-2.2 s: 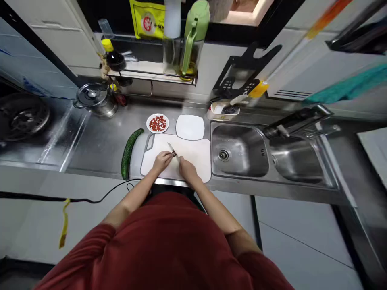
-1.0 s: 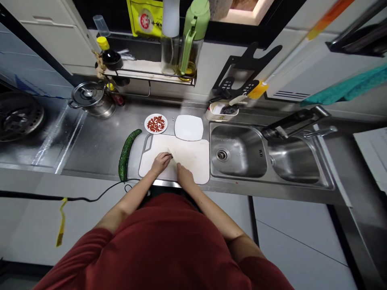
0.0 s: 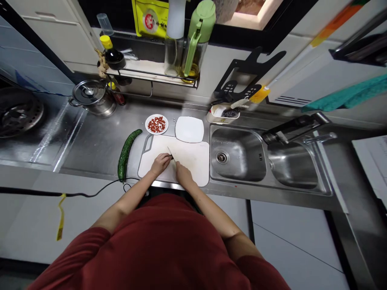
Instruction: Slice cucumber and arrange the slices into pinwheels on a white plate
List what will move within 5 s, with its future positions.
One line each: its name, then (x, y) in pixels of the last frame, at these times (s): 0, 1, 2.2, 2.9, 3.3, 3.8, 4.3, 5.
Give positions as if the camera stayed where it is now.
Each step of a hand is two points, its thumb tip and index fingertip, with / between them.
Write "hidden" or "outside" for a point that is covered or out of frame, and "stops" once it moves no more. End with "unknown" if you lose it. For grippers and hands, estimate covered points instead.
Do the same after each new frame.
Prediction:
right hand: (180, 170)/(176, 167) (177, 165)/(174, 160) (177, 166)/(174, 161) (177, 166)/(174, 161) (176, 163)/(174, 159) (178, 167)/(176, 163) (178, 170)/(177, 166) (177, 166)/(175, 162)

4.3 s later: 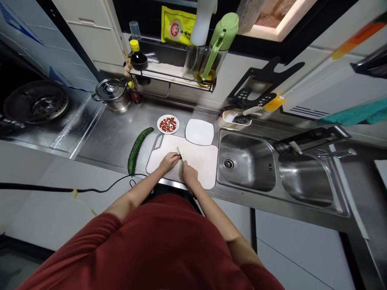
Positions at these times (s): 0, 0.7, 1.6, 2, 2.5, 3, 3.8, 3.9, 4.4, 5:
kitchen knife with black handle: (182, 160) (181, 157) (179, 153) (181, 158) (184, 162) (179, 154) (185, 165) (186, 165) (185, 161) (193, 164)
left hand: (178, 160)/(181, 158) (178, 160)/(181, 159) (178, 160)/(181, 159) (178, 160)/(181, 158) (178, 160)/(182, 158) (178, 160)/(181, 158) (179, 158)/(181, 157) (179, 158)/(181, 157) (179, 159)/(180, 157) (174, 152)/(174, 146)
right hand: (186, 169)/(184, 165) (185, 166)/(183, 162) (182, 160)/(181, 157) (186, 168)/(184, 163) (188, 174)/(186, 168) (183, 162)/(181, 157) (190, 177)/(187, 171) (189, 176)/(187, 171) (191, 168)/(187, 163) (196, 167)/(191, 158)

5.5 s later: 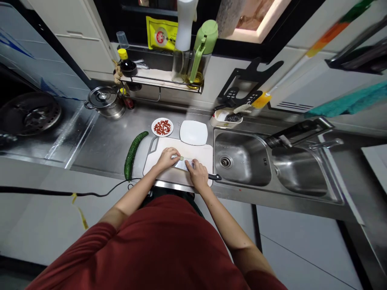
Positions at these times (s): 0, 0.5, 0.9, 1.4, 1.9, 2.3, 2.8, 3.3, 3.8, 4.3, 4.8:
kitchen knife with black handle: (192, 168) (193, 168) (191, 165) (194, 165) (193, 164) (187, 160) (181, 161) (179, 162) stops
thin cucumber slice: (182, 158) (183, 159) (167, 145) (163, 141) stops
left hand: (179, 157)/(180, 156) (182, 158)/(182, 157) (166, 145)/(166, 145) (161, 140)/(162, 140) (163, 145)/(164, 143) (173, 160)/(175, 158) stops
right hand: (192, 169)/(186, 161) (192, 168)/(186, 162) (196, 170)/(191, 162) (199, 170)/(193, 162) (197, 170)/(195, 161) (189, 164)/(188, 162) (184, 167)/(183, 165) (183, 168)/(181, 167) (184, 171)/(181, 169) (183, 170)/(180, 167) (183, 169)/(179, 165)

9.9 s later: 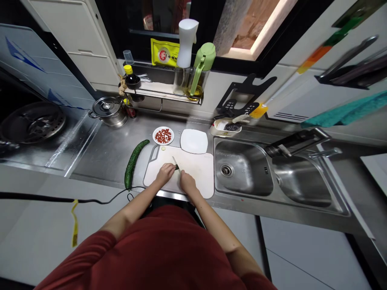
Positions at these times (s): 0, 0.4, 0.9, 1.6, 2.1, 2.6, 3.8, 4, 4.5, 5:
kitchen knife with black handle: (179, 168) (178, 167) (177, 166) (182, 175) (183, 174) (192, 170) (195, 173) stops
thin cucumber slice: hidden hidden hidden hidden hidden (186, 164) (166, 151) stops
left hand: (174, 169)/(177, 167) (174, 169)/(177, 167) (174, 169)/(177, 167) (174, 169)/(177, 167) (174, 169)/(177, 167) (166, 159)/(168, 157) (166, 152)/(166, 151) (165, 150)/(165, 147) stops
right hand: (185, 179)/(182, 176) (183, 177)/(181, 174) (181, 174)/(179, 171) (188, 186)/(185, 182) (187, 182)/(186, 180) (197, 174)/(193, 167) (200, 178)/(195, 170) (201, 179)/(196, 170) stops

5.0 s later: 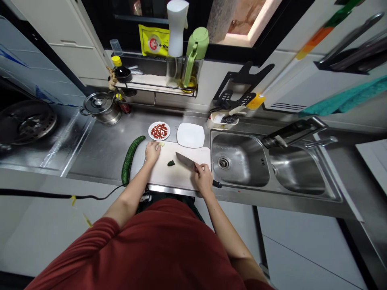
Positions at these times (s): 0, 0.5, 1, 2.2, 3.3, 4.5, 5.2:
kitchen knife with black handle: (194, 166) (191, 161) (181, 164) (178, 167) (173, 161) stops
left hand: (159, 146)/(159, 144) (166, 161)/(167, 160) (171, 165)/(173, 162) stops
right hand: (199, 172)/(195, 164) (192, 167)/(190, 167) (184, 170)/(183, 167) (184, 176)/(180, 173) (180, 169)/(176, 166) stops

